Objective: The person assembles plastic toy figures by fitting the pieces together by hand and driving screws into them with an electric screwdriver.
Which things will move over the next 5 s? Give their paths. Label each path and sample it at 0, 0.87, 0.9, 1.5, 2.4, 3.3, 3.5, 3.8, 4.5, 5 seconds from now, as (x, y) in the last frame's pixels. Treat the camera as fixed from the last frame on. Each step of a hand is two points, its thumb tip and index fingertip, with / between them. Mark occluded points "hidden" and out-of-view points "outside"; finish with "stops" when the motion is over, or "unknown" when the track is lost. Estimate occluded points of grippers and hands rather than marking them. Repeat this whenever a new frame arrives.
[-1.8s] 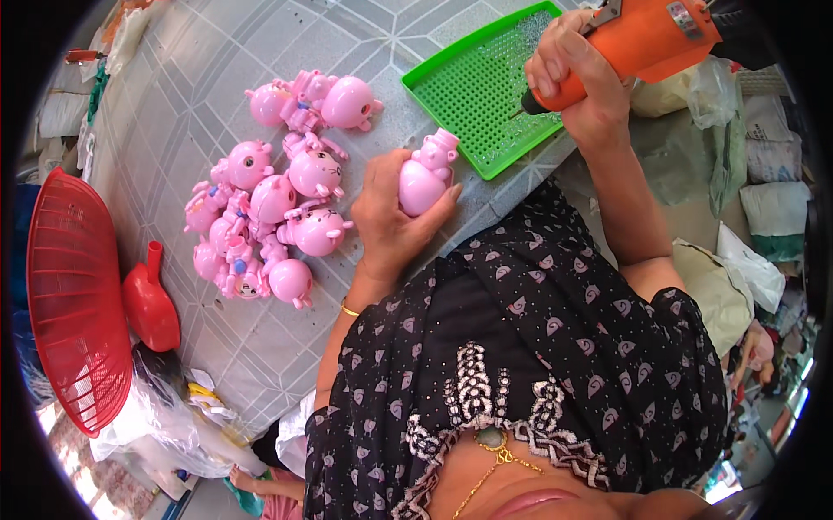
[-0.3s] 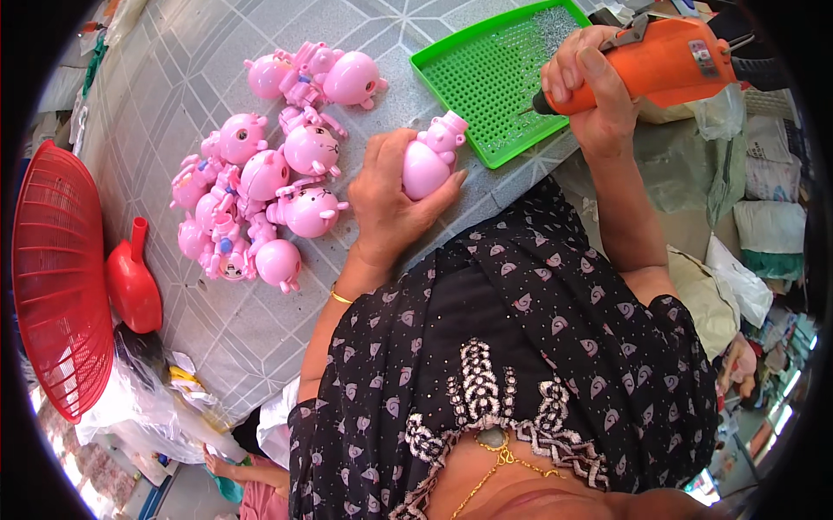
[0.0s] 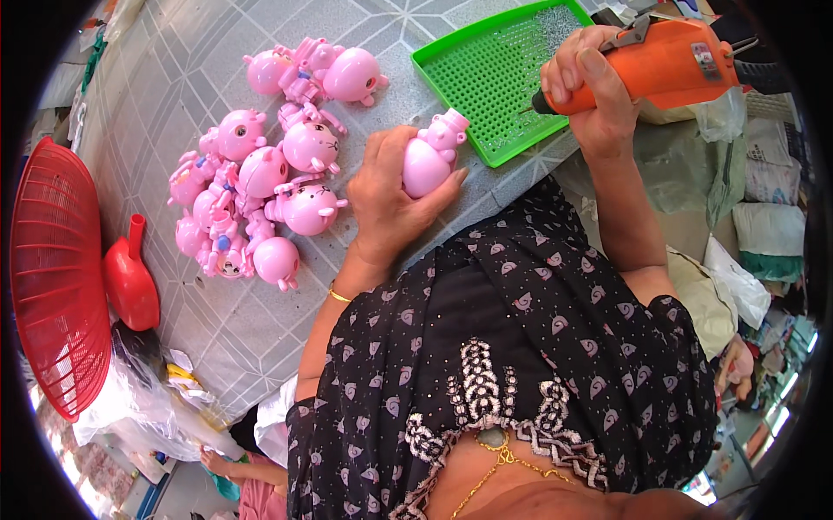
orange electric screwdriver: (647, 68) (632, 86) (628, 84) (611, 83) (493, 128) outside outside stops
pink plastic toy figure: (432, 156) (439, 154) (438, 154) (443, 156) (441, 152) (373, 135) (375, 140) (384, 148) (356, 114) (235, 329)
left hand: (456, 174)/(418, 133) (456, 171)/(420, 134) (456, 171)/(420, 134) (461, 173)/(426, 134) (453, 166)/(421, 134) (334, 118)/(380, 102) (330, 115)/(387, 106) (311, 119)/(384, 113) (303, 131)/(345, 119) (211, 343)/(210, 306)
right hand: (591, 53)/(583, 62) (654, 76)/(594, 48) (645, 73)/(586, 47) (614, 73)/(564, 49) (493, 86)/(519, 109) (528, 9)/outside (478, 86)/(471, 27) (417, 114)/(393, 87) (401, 105)/(384, 71) (377, 158)/(341, 116)

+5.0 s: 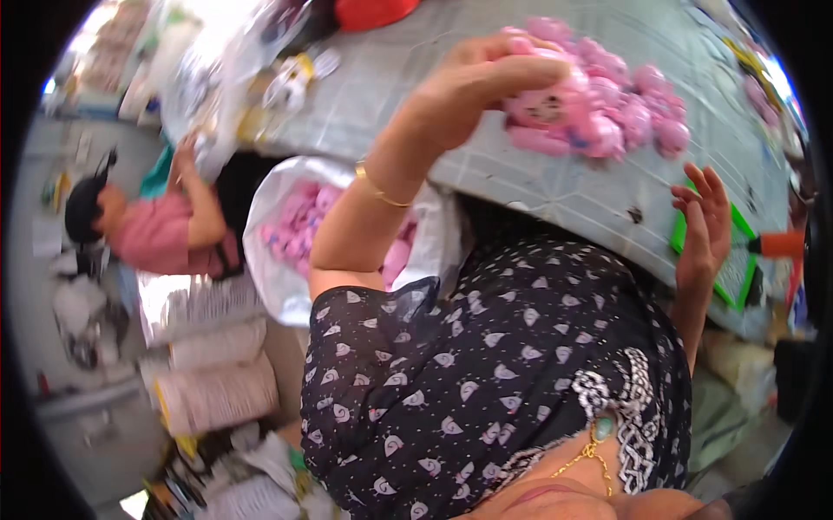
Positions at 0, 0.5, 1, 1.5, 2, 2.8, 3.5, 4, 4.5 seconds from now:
pink plastic toy figure: (568, 125) (568, 125) (550, 110) (636, 180) (667, 197) (675, 199) (690, 210) (686, 216) (698, 211)
left hand: (544, 75)/(558, 74) (349, 211)/(324, 187) (562, 137)/(542, 93) (630, 207)/(631, 155) (642, 117)/(652, 154) (665, 225)/(681, 168) (673, 232)/(708, 165) (664, 239)/(711, 180) (663, 254)/(708, 179)
right hand: (694, 203)/(703, 166) (650, 182)/(648, 153) (669, 219)/(666, 198) (667, 186)/(662, 164) (696, 217)/(691, 197) (792, 225)/(803, 228) (709, 226)/(703, 205) (694, 230)/(694, 209) (713, 237)/(708, 208)

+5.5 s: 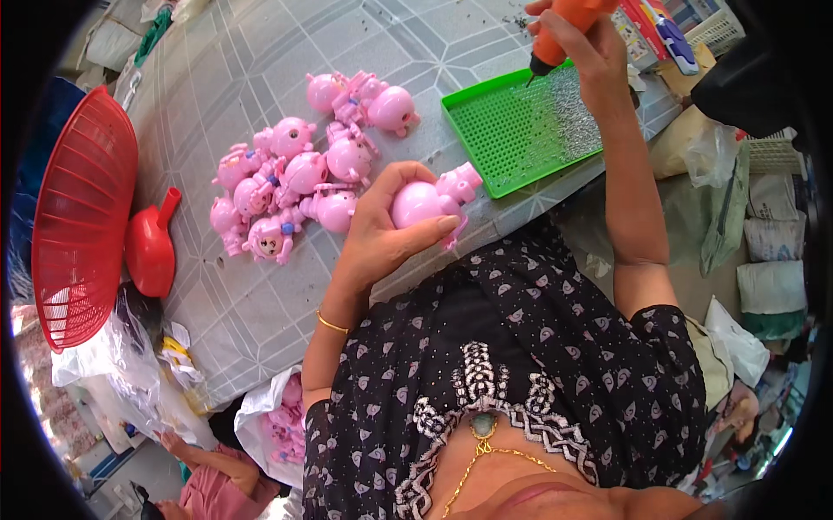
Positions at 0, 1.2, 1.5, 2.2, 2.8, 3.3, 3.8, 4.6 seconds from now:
orange electric screwdriver: (570, 21) (600, 74) (602, 77) (612, 86) (527, 76) (511, 81) (541, 80) (606, 67)
pink plastic toy figure: (432, 204) (447, 195) (451, 193) (456, 192) (459, 191) (463, 189) (466, 186) (452, 191)
right hand: (546, 15)/outside (552, 76)/(561, 77) (552, 79)/(562, 79) (608, 80)/(598, 72) (518, 78)/(517, 73) (499, 87)/(498, 77) (475, 120)/(501, 119) (571, 75)/(587, 73)

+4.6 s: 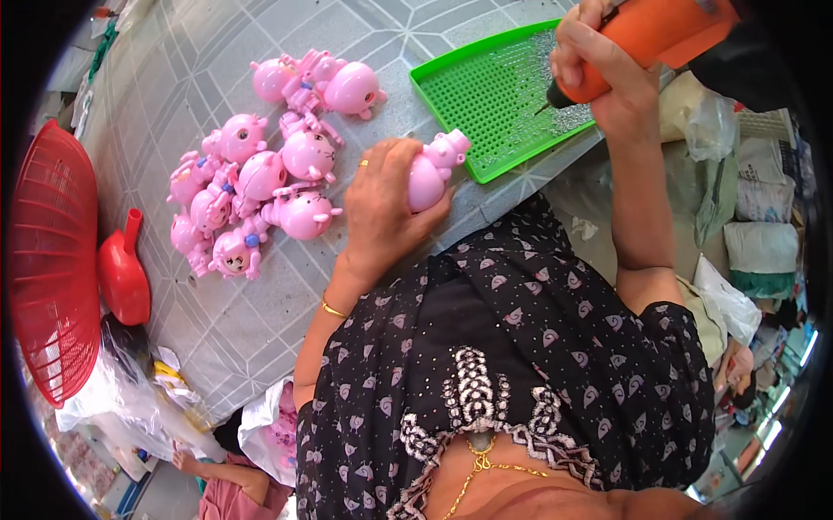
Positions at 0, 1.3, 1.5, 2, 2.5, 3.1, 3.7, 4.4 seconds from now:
orange electric screwdriver: (638, 36) (645, 57) (671, 67) (639, 86) (620, 88) (615, 104) (611, 104) (648, 63)
pink plastic toy figure: (432, 173) (435, 171) (431, 171) (436, 164) (438, 163) (439, 164) (441, 164) (411, 152)
left hand: (445, 188)/(422, 145) (447, 186)/(424, 144) (444, 181)/(421, 142) (445, 180)/(422, 139) (444, 185)/(422, 140) (446, 180)/(424, 141) (446, 179)/(426, 140) (434, 163)/(411, 137)
right hand: (581, 38)/(599, 37) (587, 45)/(598, 49) (627, 45)/(631, 53) (572, 83)/(578, 79) (539, 87)/(557, 84) (534, 108)/(550, 96) (520, 110)/(548, 105) (529, 70)/(560, 89)

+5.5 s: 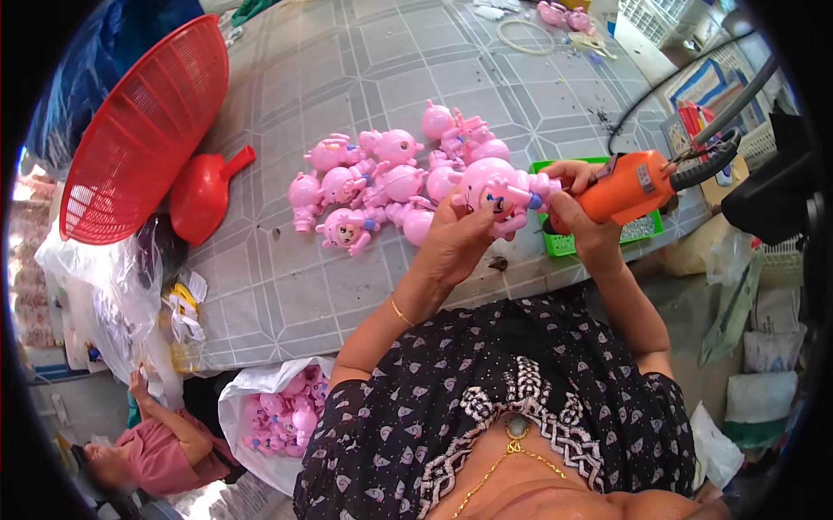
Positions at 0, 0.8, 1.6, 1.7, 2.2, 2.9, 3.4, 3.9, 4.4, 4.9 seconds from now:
orange electric screwdriver: (621, 192) (623, 204) (614, 166) (619, 165) (621, 172) (616, 174) (664, 170) (678, 187) (673, 181) (678, 187)
pink plastic toy figure: (502, 194) (497, 202) (513, 235) (518, 231) (516, 215) (520, 221) (525, 231) stops
left hand: (486, 205)/(500, 175) (474, 200)/(492, 166) (478, 203)/(533, 216) (501, 220)/(519, 193) (523, 231)/(497, 181) (509, 218)/(518, 192) (531, 247)/(532, 206) (536, 254)/(537, 206) stops
right hand: (553, 193)/(578, 191) (546, 224)/(569, 207) (542, 202)/(566, 176) (548, 199)/(570, 177) (553, 196)/(575, 179) (548, 197)/(572, 181) (616, 166)/(622, 168) (642, 176)/(646, 176) (630, 167)/(638, 172) (649, 187)/(653, 191)

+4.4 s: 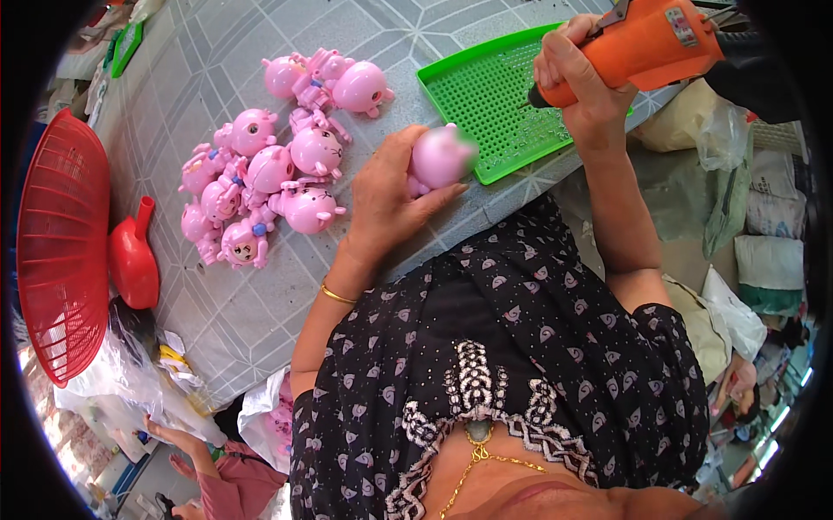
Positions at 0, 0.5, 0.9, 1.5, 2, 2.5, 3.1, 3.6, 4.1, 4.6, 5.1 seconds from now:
orange electric screwdriver: (630, 49) (641, 57) (629, 55) (635, 46) (582, 37) (567, 34) (569, 36) (565, 37) (552, 19) (604, 37) (590, 36)
right hand: (551, 40)/(568, 44) (592, 63)/(601, 68) (551, 37)/(573, 43) (617, 22)/(612, 25) (477, 30)/(514, 20) (455, 48)/(494, 20) (442, 61)/(489, 32) (443, 116)/(479, 92) (412, 82)/(447, 56) (478, 22)/(511, 41) (438, 51)/(482, 53)

